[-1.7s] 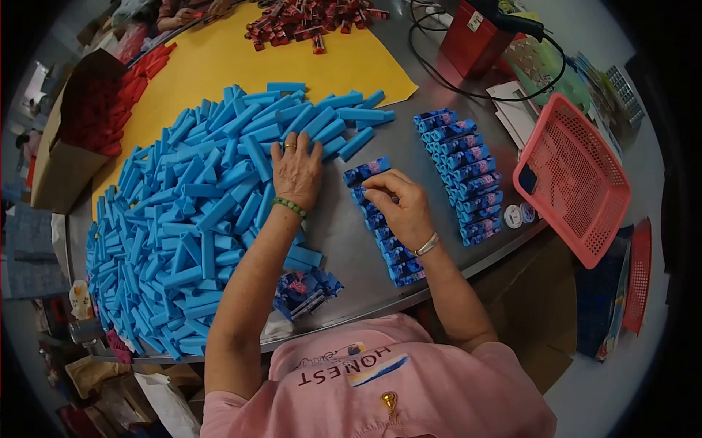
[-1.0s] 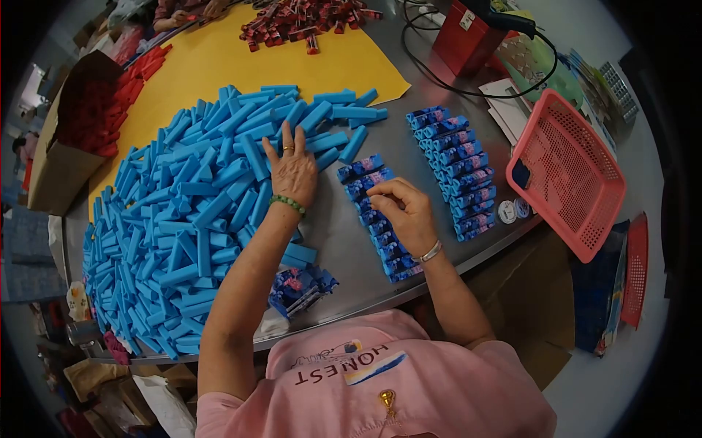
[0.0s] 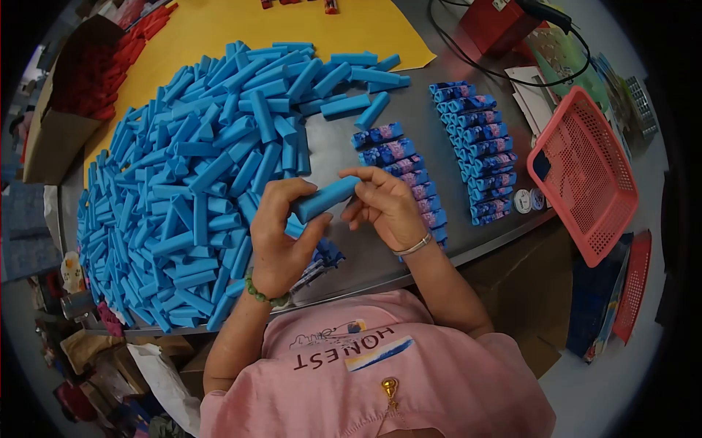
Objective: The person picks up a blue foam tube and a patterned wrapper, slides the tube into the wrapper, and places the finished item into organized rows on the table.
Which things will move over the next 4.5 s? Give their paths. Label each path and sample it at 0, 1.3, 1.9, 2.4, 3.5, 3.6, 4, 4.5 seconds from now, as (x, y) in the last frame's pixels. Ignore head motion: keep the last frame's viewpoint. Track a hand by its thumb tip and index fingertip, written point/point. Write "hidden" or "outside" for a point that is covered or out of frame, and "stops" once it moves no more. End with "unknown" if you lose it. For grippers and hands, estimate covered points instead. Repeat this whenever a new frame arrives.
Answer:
blue foam tube: (326, 198) (332, 230) (336, 229) (340, 226) (322, 234) (325, 228) (386, 138) (394, 135)
blue and pink patterned wrapper: hidden (290, 255) (299, 246) (304, 245) (319, 234) (322, 228) (384, 138) (392, 136)
left hand: (322, 215)/(311, 192) (288, 264)/(284, 258) (288, 257)/(286, 256) (291, 256)/(291, 253) (318, 246)/(315, 228) (318, 239)/(317, 223) (329, 159)/(331, 141) (369, 120)/(363, 111)
right hand: (356, 186)/(341, 175) (352, 225)/(346, 207) (362, 206)/(353, 197) (369, 201)/(357, 194) (341, 218)/(335, 208) (340, 218)/(338, 201) (392, 137)/(393, 129) (402, 137)/(399, 127)

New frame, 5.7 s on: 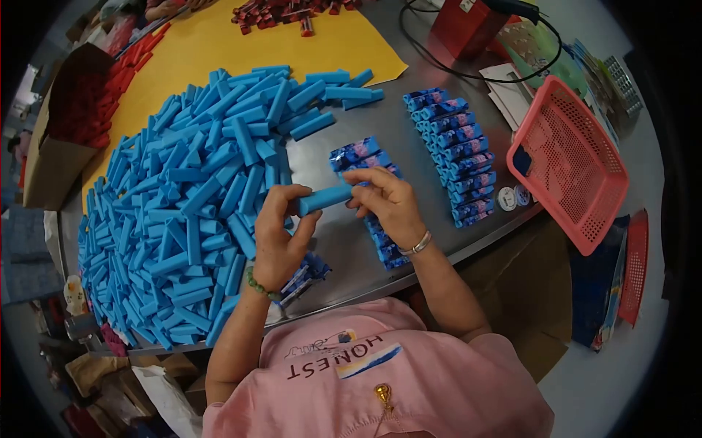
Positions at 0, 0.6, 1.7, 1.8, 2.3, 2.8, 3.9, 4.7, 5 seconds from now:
blue foam tube: (325, 198) (287, 237) (317, 244) (315, 248) (312, 241) (300, 255) hidden hidden hidden
blue and pink patterned wrapper: hidden hidden (284, 267) (285, 269) (291, 256) (299, 255) hidden hidden hidden
left hand: (313, 214)/(306, 197) (289, 252)/(281, 231) (279, 278)/(274, 276) (282, 278)/(280, 275) (296, 267)/(290, 249) (309, 265)/(303, 244) (342, 148)/(330, 127) (352, 162)/(325, 136) (372, 167)/(335, 138)
right hand: (358, 189)/(350, 172) (307, 241)/(297, 217) (336, 229)/(329, 220) (333, 230)/(326, 221) (324, 232)/(321, 221) (317, 235)/(306, 234) (329, 293)/(325, 250) (338, 291)/(340, 252) (348, 290)/(352, 253)

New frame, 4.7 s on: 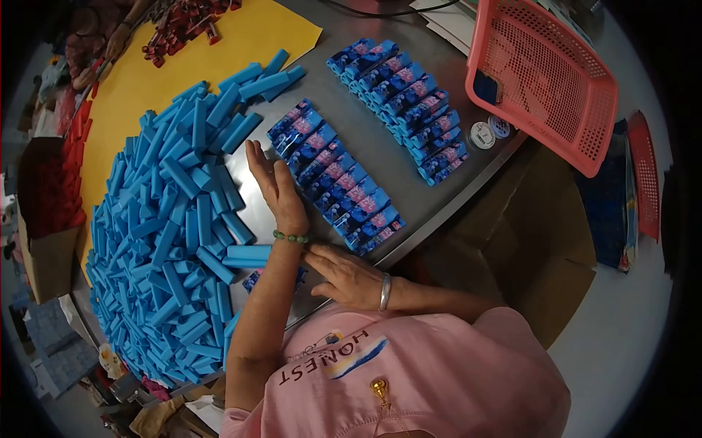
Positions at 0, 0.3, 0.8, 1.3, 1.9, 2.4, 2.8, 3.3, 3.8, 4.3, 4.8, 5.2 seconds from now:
blue foam tube: (241, 132) (241, 132) (244, 129) (245, 155) (259, 271) (282, 251) (286, 256) (281, 251) (283, 247) (271, 257) (270, 264) (327, 178)
blue and pink patterned wrapper: hidden hidden hidden hidden hidden (261, 283) (253, 282) (259, 278) (264, 275) (263, 267) (268, 266) (326, 178)
left hand: (277, 161)/(247, 142) (298, 159)/(256, 141) (251, 140)/(231, 121) (243, 171)/(233, 154) (235, 286)/(241, 262) (265, 300)/(255, 296) (246, 294)/(242, 295) (249, 291)/(248, 288) (251, 288)/(252, 282) (262, 283)/(253, 268) (270, 279)/(258, 266) (276, 271)/(263, 254)
right hand: (315, 293)/(304, 254) (325, 289)/(316, 251) (326, 282)/(319, 246) (308, 269)/(297, 248) (264, 280)/(241, 271) (286, 251)/(275, 240) (287, 253)/(281, 242) (280, 242)/(275, 233) (280, 239)/(277, 228) (278, 236)/(266, 232) (279, 249)/(270, 241) (348, 167)/(343, 155)

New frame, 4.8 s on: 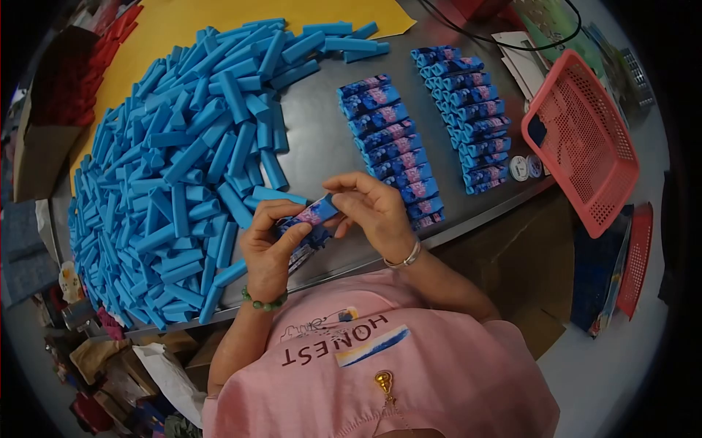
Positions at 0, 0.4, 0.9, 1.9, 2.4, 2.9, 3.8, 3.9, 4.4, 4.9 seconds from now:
blue foam tube: (309, 216) (396, 150) stops
blue and pink patterned wrapper: (308, 217) (396, 150) stops
blue foam tube: (280, 197) (280, 197) (282, 201) (305, 222) (325, 213) (326, 214) (302, 220) (304, 219) (404, 176) (405, 167)
blue and pink patterned wrapper: hidden hidden hidden hidden (275, 233) (282, 235) (299, 221) (302, 220) (405, 176) (405, 167)
left hand: (310, 230)/(302, 213) (317, 224)/(312, 201) (264, 209)/(273, 193) (302, 236)/(291, 214) (272, 252)/(267, 244) (278, 244)/(277, 240) (304, 233)/(298, 213) (305, 233)/(299, 213) (276, 192)/(285, 169) (274, 174)/(287, 160)
right hand: (334, 201)/(324, 191) (422, 147)/(422, 136) (404, 174)/(404, 162) (318, 222)/(310, 201) (340, 211)/(339, 195) (350, 202)/(342, 189) (325, 203)/(314, 197) (326, 203)/(316, 194) (425, 177)/(427, 162) (438, 164)/(447, 152)

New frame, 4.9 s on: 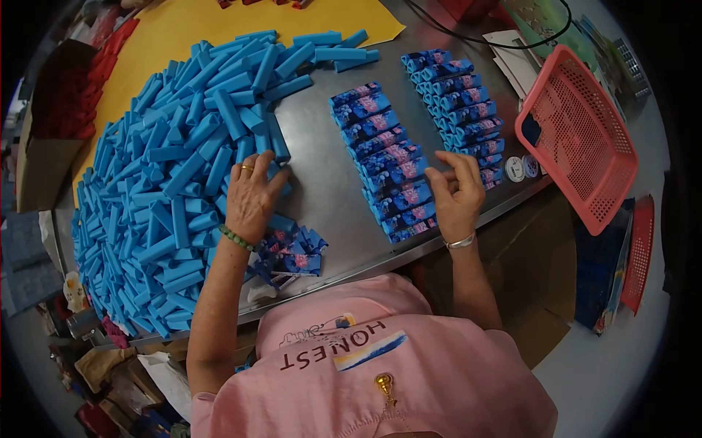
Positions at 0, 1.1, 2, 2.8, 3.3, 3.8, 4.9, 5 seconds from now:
blue foam tube: (278, 178) (312, 223) (316, 224) (319, 220) (297, 232) (292, 233) hidden hidden
blue and pink patterned wrapper: hidden hidden (279, 245) (286, 243) (293, 235) (292, 233) hidden hidden
blue foam tube: (280, 222) (280, 222) (280, 222) (280, 222) (280, 222) (280, 222) (272, 210) (269, 213)
left hand: (269, 185)/(281, 171) (269, 251)/(259, 229) (274, 263)/(272, 252) (278, 259)/(274, 252) (298, 253)/(292, 228) (301, 248)/(293, 220) (260, 219)/(264, 201) (267, 230)/(267, 209)
right hand: (429, 169)/(437, 157) (325, 215)/(317, 201) (333, 225)/(327, 208) (337, 205)/(332, 194) (318, 215)/(306, 208) (316, 218)/(307, 203) (366, 191)/(362, 176) (338, 215)/(331, 201)

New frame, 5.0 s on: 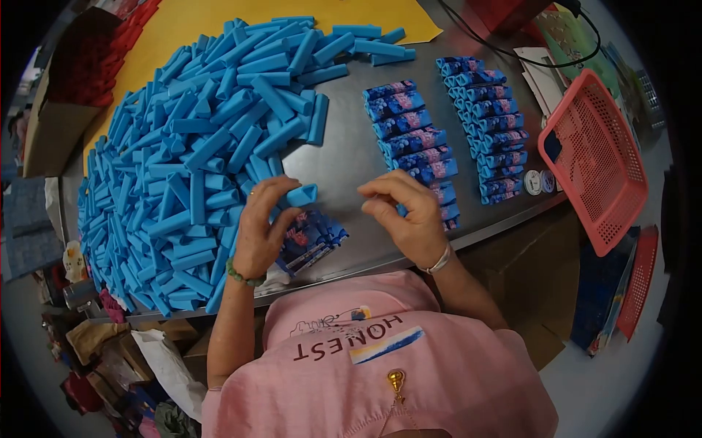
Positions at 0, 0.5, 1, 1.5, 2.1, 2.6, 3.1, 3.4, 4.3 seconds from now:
blue foam tube: (296, 197) (307, 222) (318, 217) (340, 209) (335, 227) (332, 222) (348, 203) (356, 206) (327, 213)
blue and pink patterned wrapper: hidden hidden hidden (298, 229) (289, 227) (288, 221) (306, 225) (313, 232) (315, 218)
left hand: (292, 214)/(295, 192) (312, 240)/(302, 201) (320, 236)/(312, 208) (294, 250)/(288, 239) (280, 234)/(280, 234) (289, 228)/(288, 230) (295, 230)/(299, 223) (303, 237)/(305, 235) (315, 235)/(314, 214)
right hand: (371, 206)/(366, 190) (339, 201)/(322, 194) (339, 215)/(336, 193) (356, 205)/(360, 192) (349, 219)/(346, 205) (347, 212)/(345, 201) (370, 188)/(367, 177) (380, 184)/(373, 174) (352, 194)/(343, 189)

